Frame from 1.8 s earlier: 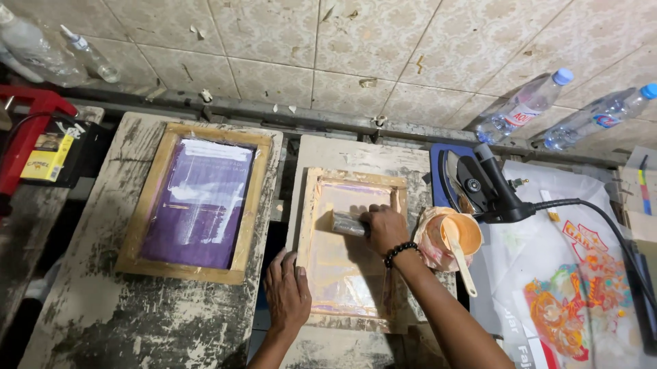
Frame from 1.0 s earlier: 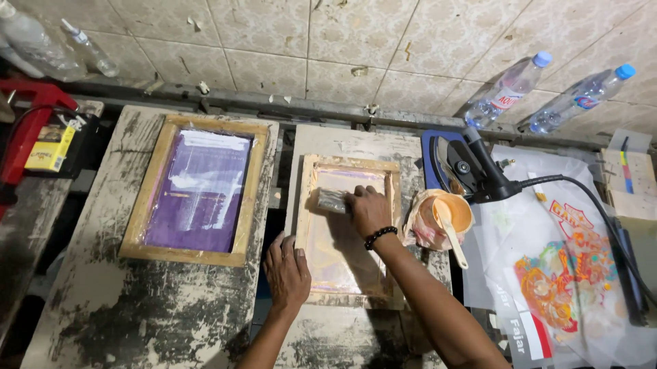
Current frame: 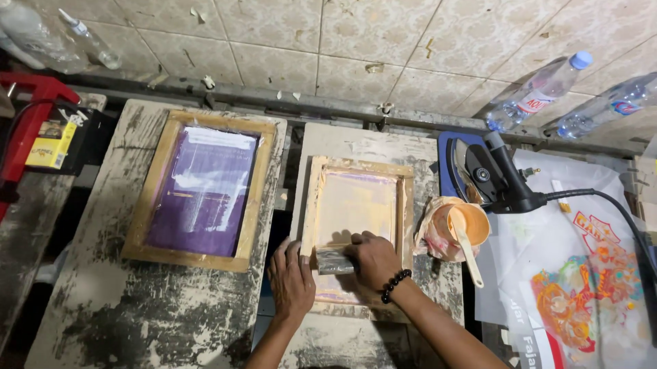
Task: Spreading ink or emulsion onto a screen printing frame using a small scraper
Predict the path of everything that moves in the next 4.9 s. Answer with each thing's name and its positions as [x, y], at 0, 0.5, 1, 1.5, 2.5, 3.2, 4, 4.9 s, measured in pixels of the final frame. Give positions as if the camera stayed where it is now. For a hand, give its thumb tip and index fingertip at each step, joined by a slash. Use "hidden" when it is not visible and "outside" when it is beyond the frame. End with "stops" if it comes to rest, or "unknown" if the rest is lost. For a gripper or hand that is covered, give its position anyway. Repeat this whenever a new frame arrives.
small metal-handled squeegee: [337, 262] [346, 224] [350, 193] [346, 265] [356, 199] [349, 259] [344, 205] [341, 223]
right hand: [355, 254]/[348, 257] [359, 231]/[353, 216] [368, 191]/[359, 188] [361, 265]/[359, 264] [375, 198]/[369, 197] [366, 271]/[366, 262] [362, 209]/[357, 201] [354, 221]/[351, 221]

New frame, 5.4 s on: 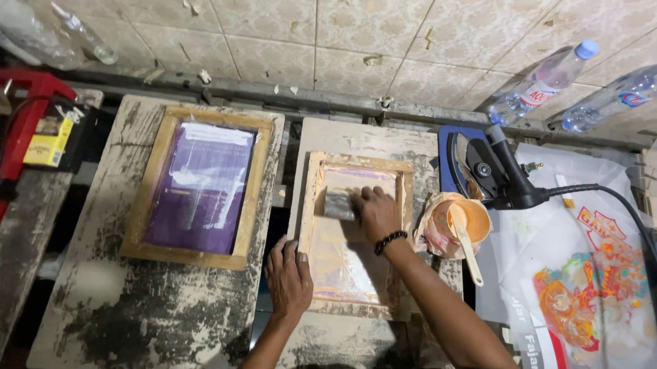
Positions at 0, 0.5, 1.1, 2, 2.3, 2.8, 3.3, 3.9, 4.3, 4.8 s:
small metal-handled squeegee: [346, 205] [350, 185] [346, 238] [342, 177] [337, 214] [346, 215] [350, 204] [344, 255] [349, 217] [349, 181]
right hand: [360, 211]/[357, 199] [366, 188]/[357, 183] [364, 235]/[363, 235] [359, 181]/[343, 170] [354, 213]/[349, 213] [361, 216]/[360, 213] [369, 206]/[362, 199] [360, 255]/[360, 254] [358, 221]/[357, 211] [366, 185]/[356, 179]

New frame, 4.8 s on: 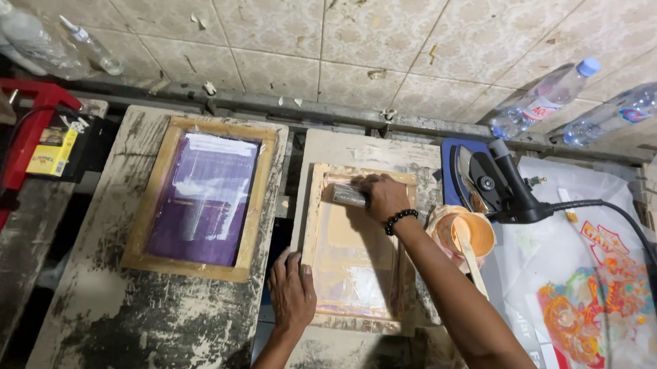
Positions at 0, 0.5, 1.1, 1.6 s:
small metal-handled squeegee: [352, 195] [344, 268] [360, 277] [352, 255]
right hand: [370, 199]/[359, 193] [354, 265]/[355, 265] [362, 286]/[364, 273] [363, 267]/[356, 248]

